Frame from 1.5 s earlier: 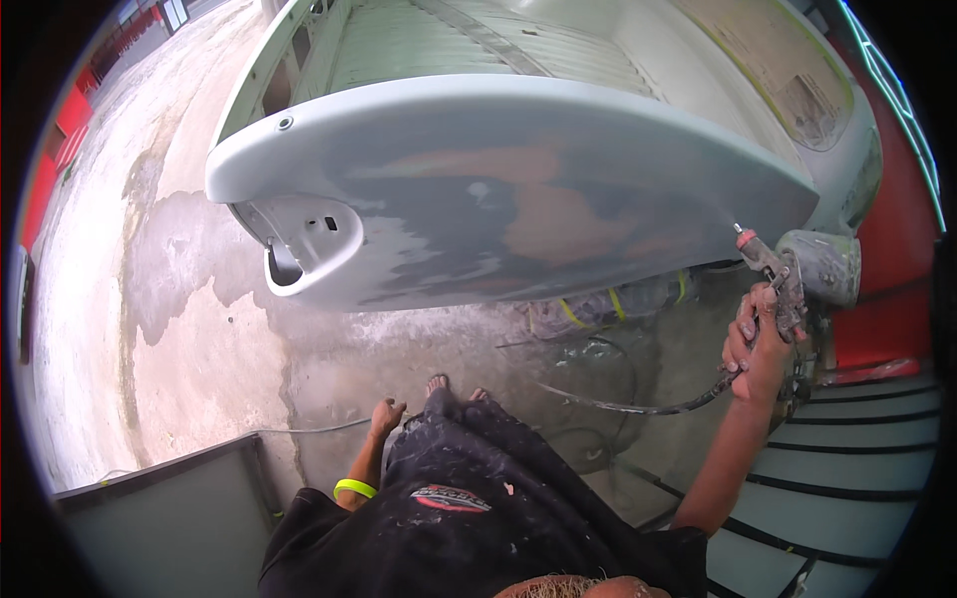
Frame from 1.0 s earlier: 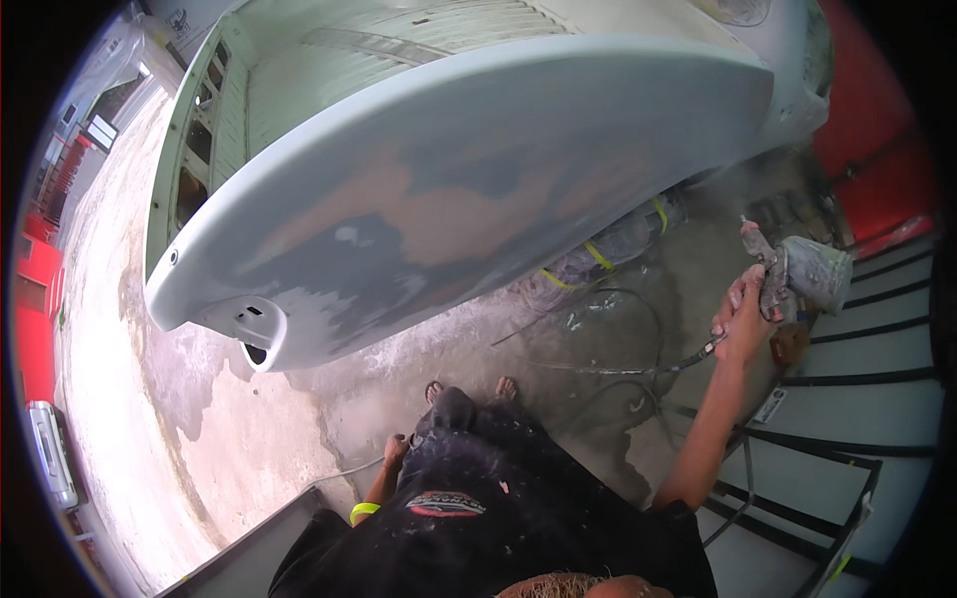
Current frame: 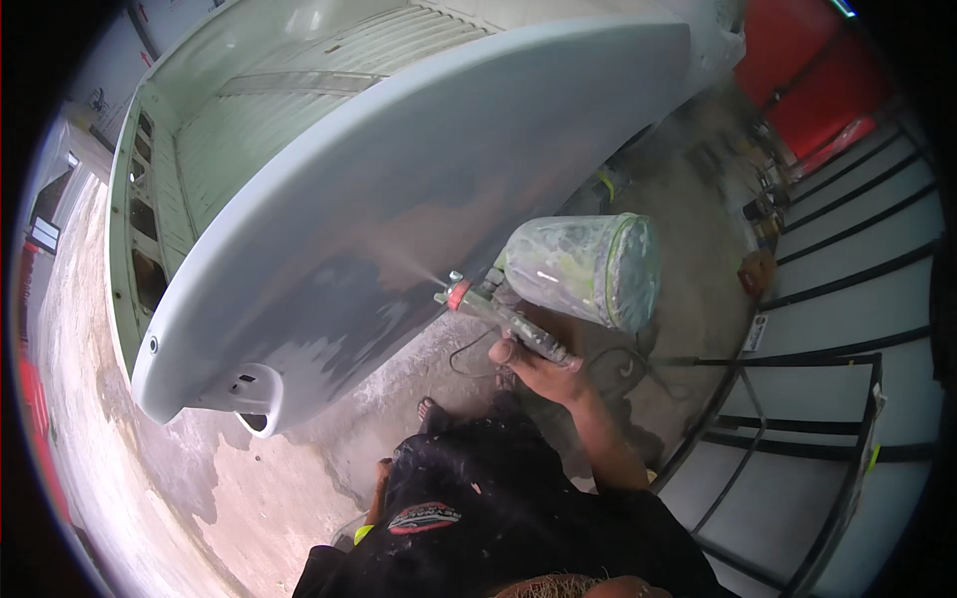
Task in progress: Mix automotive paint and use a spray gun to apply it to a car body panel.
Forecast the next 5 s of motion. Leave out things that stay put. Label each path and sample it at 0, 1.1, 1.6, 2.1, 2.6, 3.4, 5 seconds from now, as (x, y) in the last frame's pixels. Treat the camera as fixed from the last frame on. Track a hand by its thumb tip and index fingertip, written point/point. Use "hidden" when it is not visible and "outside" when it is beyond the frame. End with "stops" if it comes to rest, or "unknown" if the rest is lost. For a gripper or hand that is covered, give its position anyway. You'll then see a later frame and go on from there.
paint spray gun with cup: (541, 292) (445, 378) (605, 274) (673, 254) (454, 422) (693, 259) (510, 356)
black air hose: (461, 356) (636, 296) (498, 342) (536, 313) (461, 342) (538, 328) (429, 344)
left hand: (399, 447)/(393, 453) (374, 440)/(362, 444) (388, 448)/(383, 453) (392, 436)/(378, 439) (387, 448)/(383, 452) (410, 439)/(396, 442) (386, 453)/(379, 459)
right hand: (488, 354)/(500, 328) (421, 420)/(420, 387) (558, 306)/(562, 293) (624, 254)/(623, 255) (467, 402)/(473, 366) (646, 253)/(641, 266) (478, 380)/(479, 355)

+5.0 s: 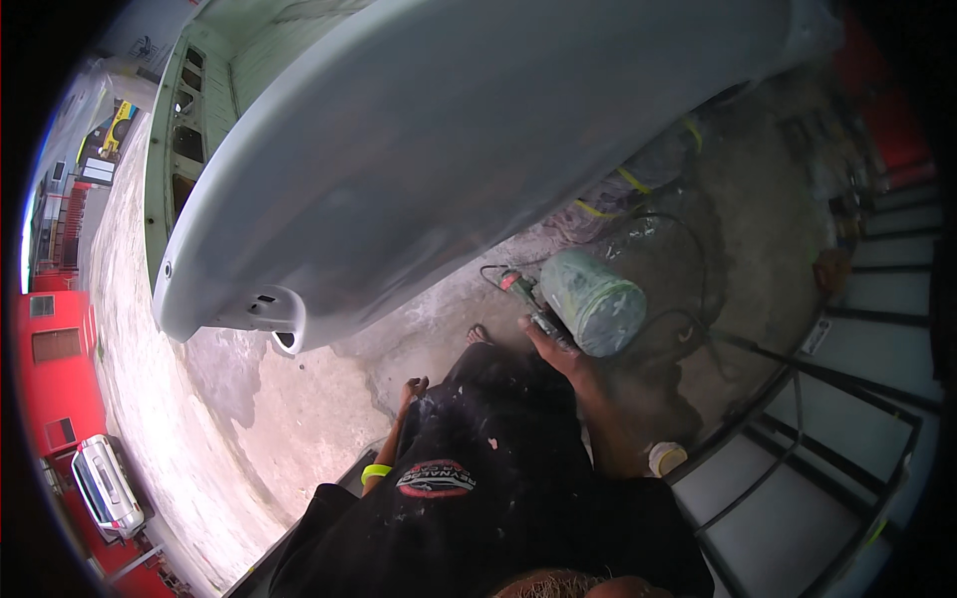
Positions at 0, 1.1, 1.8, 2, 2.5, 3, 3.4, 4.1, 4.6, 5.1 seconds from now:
paint spray gun with cup: (571, 303) (611, 298) (697, 289) (623, 291) (633, 279) (585, 304) (645, 282) (526, 329) (734, 287) (554, 320)
black air hose: (487, 274) (506, 284) (541, 317) (514, 297) (550, 320) (515, 292) (553, 314) (557, 274) (552, 332) (538, 277)
left hand: (430, 375)/(422, 379) (533, 339)/(531, 326) (478, 360)/(466, 344) (489, 357)/(478, 341) (502, 368)/(497, 347) (490, 357)/(484, 339) (490, 358)/(484, 340) (489, 359)/(483, 342) (495, 355)/(490, 336) (503, 347)/(500, 336)
right hand: (533, 321)/(538, 296) (572, 321)/(576, 316) (650, 287)/(651, 283) (588, 305)/(597, 301) (600, 295)/(608, 293) (560, 317)/(577, 311) (599, 301)/(611, 297) (507, 353)/(520, 341) (684, 282)/(684, 285) (515, 351)/(527, 332)

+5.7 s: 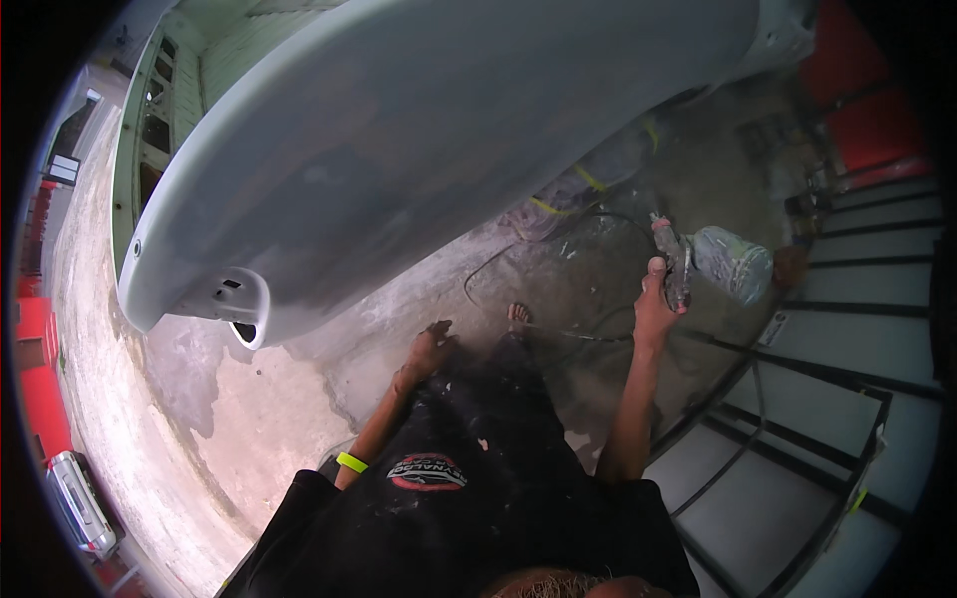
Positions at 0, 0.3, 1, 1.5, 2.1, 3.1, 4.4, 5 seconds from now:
paint spray gun with cup: (703, 265) (620, 267) (706, 240) (583, 268) (735, 227) (732, 232) (716, 232) (632, 205)
black air hose: (553, 332) (477, 317) (537, 328) (453, 293) (535, 319) (540, 328) (513, 343) (495, 342)
left hand: (456, 340)/(449, 322) (459, 339)/(451, 321) (467, 335)/(460, 318) stops
right hand: (653, 258)/(649, 274) (567, 291)/(571, 287) (656, 246)/(655, 260) (525, 311)/(534, 299) (681, 227)/(676, 246) (667, 242)/(666, 258) (655, 247)/(647, 263) (566, 264)/(573, 272)

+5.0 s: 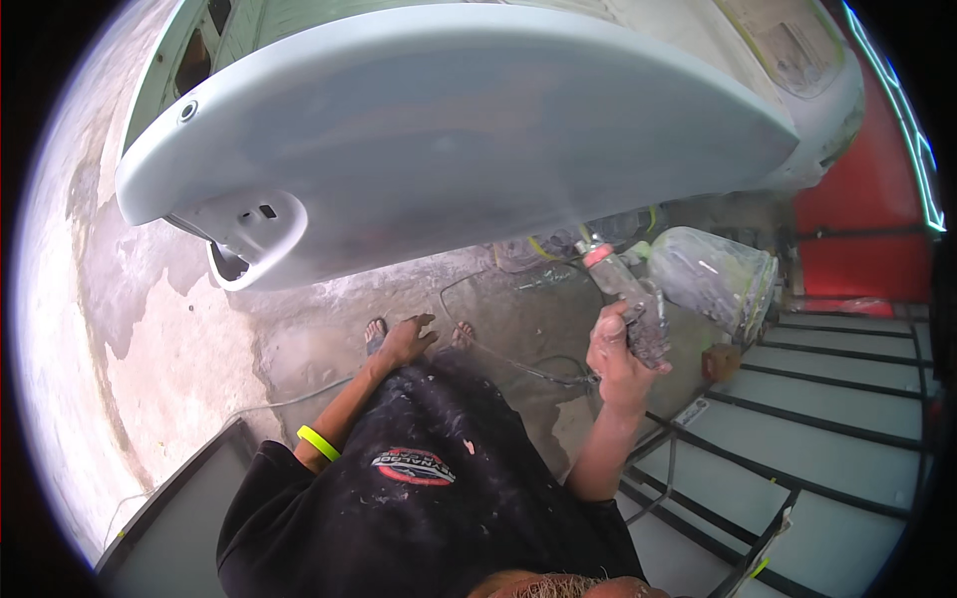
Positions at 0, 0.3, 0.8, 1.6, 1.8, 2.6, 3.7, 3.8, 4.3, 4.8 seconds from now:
paint spray gun with cup: (670, 289) (752, 332) (591, 284) (671, 257) (578, 232) (784, 280) (829, 216) (834, 214) (777, 128) (690, 161)
black air hose: (516, 363) (526, 356) (461, 350) (483, 376) (445, 355) (592, 378) (677, 304) (674, 302) (598, 329) (568, 330)
left hand: (437, 335)/(431, 318) (433, 332)/(428, 317) (434, 333)/(429, 315) (427, 328)/(423, 312) (430, 327)/(425, 311) (420, 329)/(415, 312) (410, 332)/(403, 318) (408, 333)/(401, 320) (403, 332)/(396, 318) (403, 341)/(395, 328)
right hand: (605, 317)/(601, 323) (700, 313)/(686, 332) (505, 374)/(527, 366) (593, 303)/(589, 311) (485, 322)/(503, 324) (741, 284)/(728, 303) (801, 204)/(798, 225) (804, 199)/(801, 222) (742, 164)/(742, 211) (575, 382)/(601, 300)

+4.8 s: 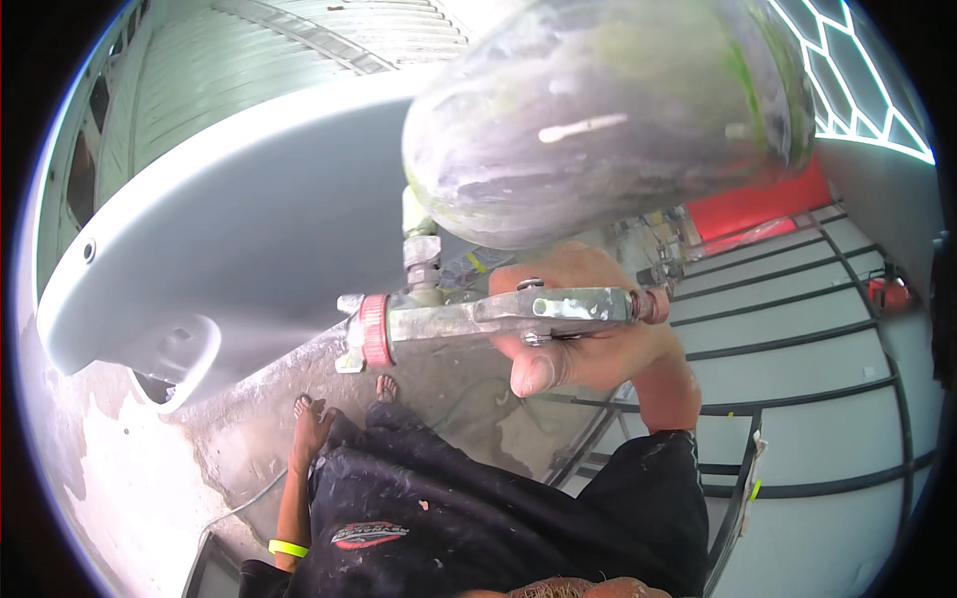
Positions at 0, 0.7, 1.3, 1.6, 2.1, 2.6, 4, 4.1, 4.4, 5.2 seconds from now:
paint spray gun with cup: (561, 202) (684, 254) (455, 364) (576, 324) (401, 366) (495, 348) (581, 297) (591, 291) (635, 274) (672, 231)
black air hose: (486, 386) (561, 345) (408, 351) (447, 373) (431, 323) (418, 350) (547, 328) (490, 331) (546, 350) (573, 302)
left hand: (334, 413)/(323, 402) (318, 418)/(307, 407) (304, 416)/(294, 403) (302, 428)/(289, 419) (338, 451)/(327, 450) (317, 447)/(310, 449) (464, 366)/(457, 362) (476, 366)/(468, 361) (503, 371)/(496, 361) (494, 332)/(474, 327)
right hand: (506, 430)/(507, 346) (657, 252)/(646, 258) (435, 404)/(440, 397) (532, 322)/(530, 331) (418, 380)/(417, 362) (455, 343)/(469, 333) (565, 322)/(554, 316) (573, 313)/(563, 309) (610, 274)/(599, 282) (659, 235)/(649, 233)

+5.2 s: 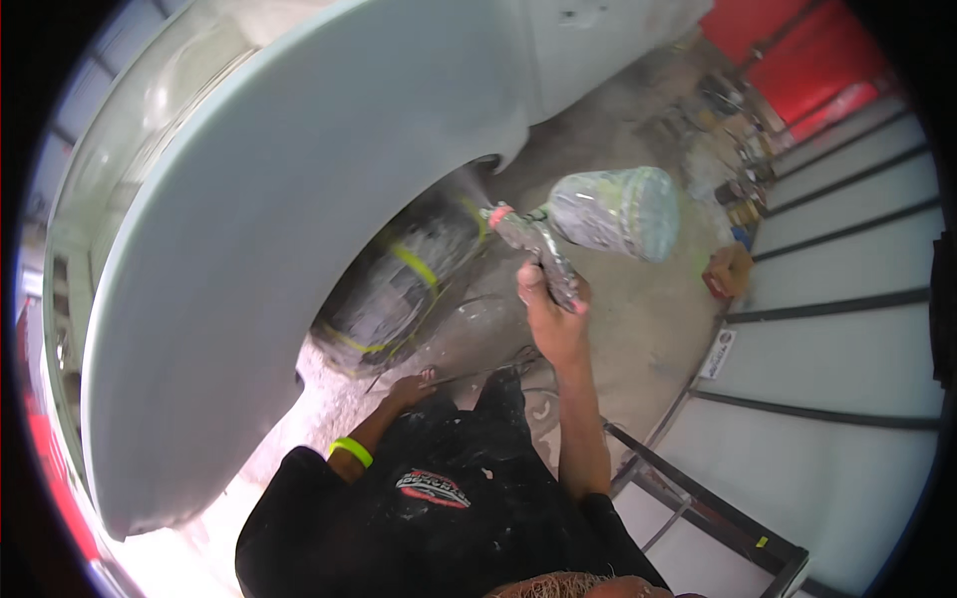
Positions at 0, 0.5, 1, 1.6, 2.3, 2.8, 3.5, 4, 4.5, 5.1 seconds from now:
paint spray gun with cup: (579, 227) (594, 211) (687, 187) (759, 198) (786, 178) (784, 145) (780, 133) (778, 122) (765, 104) (751, 86)
black air hose: (478, 372) (526, 306) (564, 251) (663, 228) (732, 195) (759, 136) (771, 127) (777, 122) hidden hidden
left hand: (437, 393)/(425, 385) (455, 354)/(443, 350) (514, 288)/(500, 287) (578, 229)/(563, 234) (671, 182)/(656, 186) (754, 137)/(752, 141) (770, 126)/(768, 129) (767, 114)/(764, 118) (755, 98)/(752, 102) (742, 79)/(740, 83)
right hand: (518, 271)/(516, 260) (578, 260)/(566, 242) (667, 200)/(660, 198) (748, 194)/(736, 196) (778, 172)/(770, 174) (776, 141)/(773, 147) (779, 131)/(777, 134) (779, 120)/(777, 123) (767, 103)/(765, 106) (753, 86)/(750, 86)

